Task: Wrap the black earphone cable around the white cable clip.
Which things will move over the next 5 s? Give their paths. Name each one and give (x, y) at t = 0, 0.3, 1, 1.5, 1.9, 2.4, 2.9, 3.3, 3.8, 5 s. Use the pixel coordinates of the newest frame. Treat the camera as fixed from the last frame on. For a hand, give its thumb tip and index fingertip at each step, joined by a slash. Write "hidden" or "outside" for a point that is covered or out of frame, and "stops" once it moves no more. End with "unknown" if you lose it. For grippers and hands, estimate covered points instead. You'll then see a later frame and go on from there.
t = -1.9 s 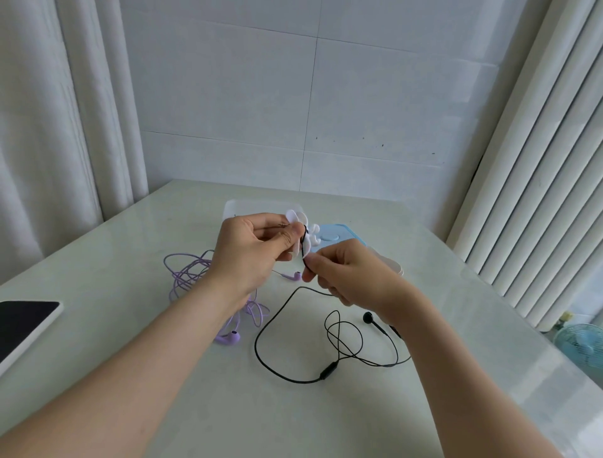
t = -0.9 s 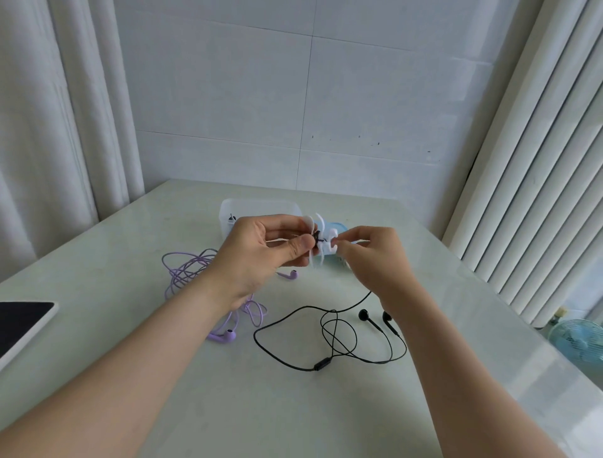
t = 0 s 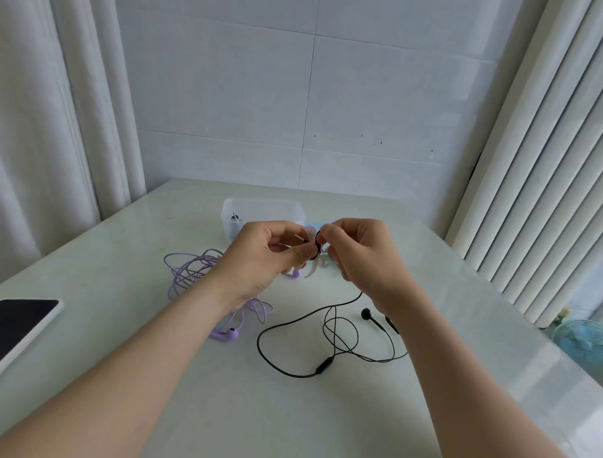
black wired earphones: (336, 335) (335, 335) (368, 348) (368, 348) (368, 346) (366, 345) (359, 341) (359, 340) (363, 331) (332, 268)
white cable clip: (314, 246) (317, 247) (297, 219) (300, 226) (320, 255) (322, 242) (297, 218) (298, 222) (326, 258) (331, 273)
left hand: (313, 250)/(316, 239) (317, 256)/(317, 243) (296, 227)/(289, 215) (303, 234)/(294, 227) (313, 265)/(317, 250) (306, 255)/(313, 239) (296, 223)/(291, 216) (299, 221)/(290, 220) (319, 265)/(324, 252) (324, 278)/(327, 262)
right hand: (326, 233)/(319, 251) (334, 231)/(331, 248) (303, 262)/(295, 278) (319, 242)/(310, 256) (338, 237)/(339, 254) (330, 235)/(327, 252) (294, 265)/(284, 281) (295, 259)/(285, 274) (349, 214)/(344, 241) (340, 212)/(336, 240)

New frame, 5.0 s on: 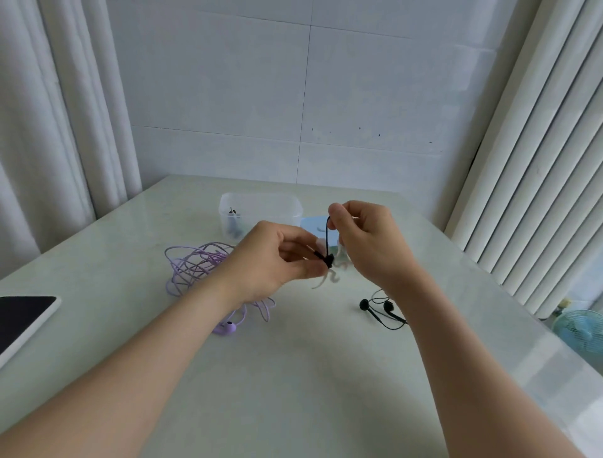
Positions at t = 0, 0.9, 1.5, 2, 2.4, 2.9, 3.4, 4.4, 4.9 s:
black wired earphones: (329, 261) (291, 222) (319, 251) (296, 224) (323, 258) (307, 220) (302, 242) (302, 221) (302, 248)
white cable clip: (328, 265) (292, 219) (319, 253) (296, 221) (323, 261) (311, 223) (303, 246) (309, 220) (307, 250)
left hand: (321, 271)/(324, 255) (290, 228)/(285, 216) (313, 251)/(318, 243) (289, 224)/(289, 214) (312, 257)/(318, 253) (299, 224)/(302, 217) (298, 242)/(298, 236) (292, 221)/(292, 217) (290, 242)/(294, 242)
right hand: (336, 204)/(333, 232) (305, 237)/(304, 261) (335, 225)/(328, 232) (297, 248)/(295, 266) (335, 202)/(340, 235) (316, 234)/(321, 264) (322, 224)/(319, 242) (308, 247)/(305, 267) (323, 232)/(321, 248)

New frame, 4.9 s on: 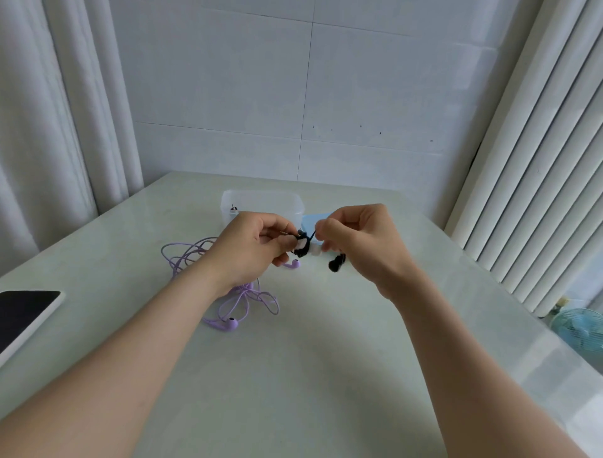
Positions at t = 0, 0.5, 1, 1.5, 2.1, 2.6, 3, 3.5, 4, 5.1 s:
black wired earphones: (303, 245) (311, 228) (301, 205) (302, 208) (289, 226) (286, 224) (267, 213) (285, 238) (312, 230) (312, 232)
white cable clip: (308, 246) (316, 221) (307, 202) (305, 202) (290, 217) (290, 214) (270, 208) (285, 226) (309, 235) (317, 230)
left hand: (291, 239)/(296, 239) (307, 223)/(319, 225) (300, 211)/(304, 212) (297, 221)/(301, 222) (287, 205)/(294, 219) (281, 200)/(293, 213) (265, 195)/(276, 202) (294, 213)/(285, 232) (320, 232)/(304, 230) (320, 233)/(315, 222)
right hand: (324, 229)/(323, 245) (323, 209)/(314, 224) (302, 235)/(292, 242) (307, 221)/(306, 234) (302, 229)/(303, 233) (302, 233)/(309, 249) (324, 236)/(323, 246) (307, 241)/(304, 247) (324, 212)/(323, 208) (326, 220)/(316, 224)

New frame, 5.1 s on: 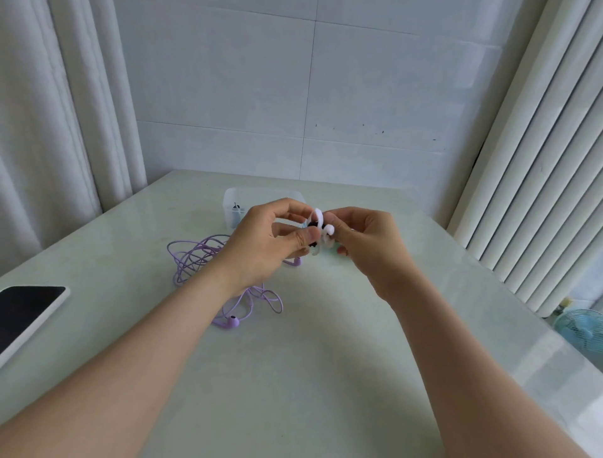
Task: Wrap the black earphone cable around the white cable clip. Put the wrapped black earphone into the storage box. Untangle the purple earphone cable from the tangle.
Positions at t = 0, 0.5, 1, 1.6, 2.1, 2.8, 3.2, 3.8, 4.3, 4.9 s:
black wired earphones: (314, 229) (306, 217) (290, 224) (264, 208) (248, 209) (226, 210) stops
white cable clip: (319, 228) (311, 214) (289, 220) (266, 204) hidden hidden hidden hidden hidden hidden
tangled purple earphones: (203, 261) (203, 261) (203, 261) (203, 261) (203, 261) (203, 261) (203, 261) (248, 283) (262, 279) (284, 264)
clear plastic storage box: (259, 200) (259, 200) (256, 204) (240, 210) (242, 216) (253, 206) stops
left hand: (322, 231)/(318, 219) (280, 192)/(281, 208) (235, 221)/(241, 213) (222, 221)/(232, 219) (236, 225)/(231, 217) (216, 216)/(201, 194) (229, 242)/(255, 226) (258, 241)/(261, 247) (298, 231)/(297, 220) (268, 219)/(252, 247)
right hand: (328, 218)/(318, 222) (305, 224)/(303, 222) (290, 225)/(298, 212) (267, 206)/(279, 205) (253, 215)/(260, 215) (259, 203)/(252, 199) (267, 258)/(276, 266) (327, 261)/(322, 264) (312, 227)/(310, 249) (350, 240)/(346, 241)

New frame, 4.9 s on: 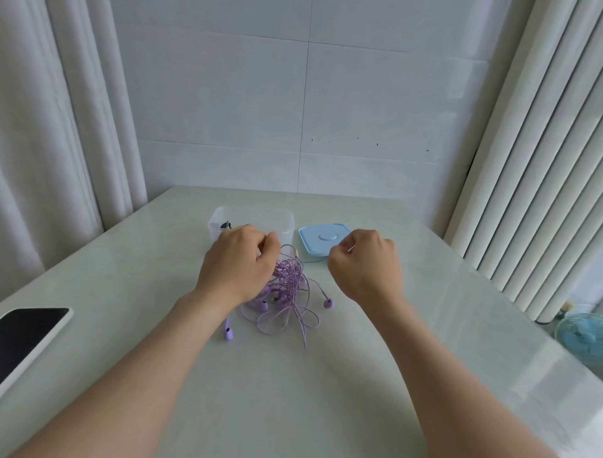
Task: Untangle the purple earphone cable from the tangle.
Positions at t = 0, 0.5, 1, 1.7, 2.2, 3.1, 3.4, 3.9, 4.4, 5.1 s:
tangled purple earphones: (283, 281) (279, 285) (287, 282) (283, 276) (288, 287) (305, 285) (297, 278) (297, 278) (280, 268) (286, 284)
left hand: (267, 235)/(251, 263) (270, 235)/(258, 260) (291, 277)/(282, 282) (289, 245)/(288, 246) (285, 247)/(296, 254) (309, 272)/(292, 264) (257, 260)/(267, 246) (281, 247)/(275, 251) (254, 257)/(256, 253) (269, 255)/(278, 260)
right hand: (348, 253)/(344, 255) (307, 265)/(299, 270) (327, 262)/(313, 270) (303, 254)/(302, 247) (284, 266)/(292, 259) (368, 199)/(356, 207) (369, 210)/(356, 220) (333, 217)/(329, 233) (258, 305)/(263, 318) (299, 270)/(300, 275)

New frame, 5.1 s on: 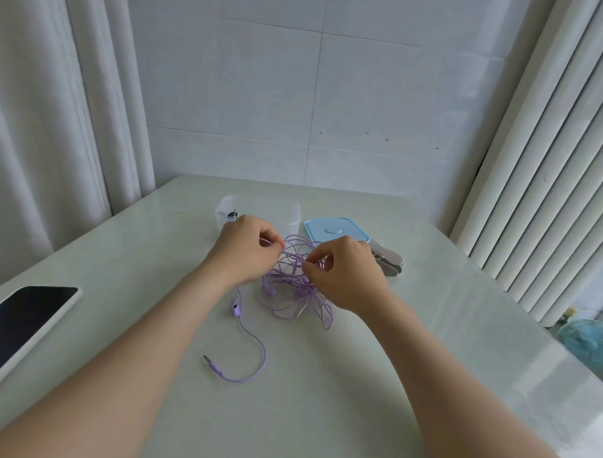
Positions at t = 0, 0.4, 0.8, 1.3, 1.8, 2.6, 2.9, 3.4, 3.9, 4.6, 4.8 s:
tangled purple earphones: (292, 274) (307, 255) (296, 260) (292, 268) (311, 255) (314, 262) (321, 263) (302, 250) (303, 252) (294, 253) (291, 253)
left hand: (275, 245)/(284, 250) (283, 243)/(274, 245) (243, 227)/(258, 229) (264, 216)/(246, 241) (307, 237)/(305, 235) (320, 287)/(312, 247) (291, 278)/(309, 268) (269, 238)/(280, 231) (296, 229)/(287, 218) (283, 222)/(280, 199) (290, 216)/(283, 203)
right hand: (305, 261)/(305, 266) (333, 218)/(329, 222) (328, 241)/(327, 245) (386, 199)/(369, 204) (381, 214)/(366, 204) (341, 256)/(343, 233) (343, 234)/(345, 221) (365, 262)/(340, 260) (332, 255)/(315, 229) (337, 247)/(316, 251) (306, 240)/(312, 256)

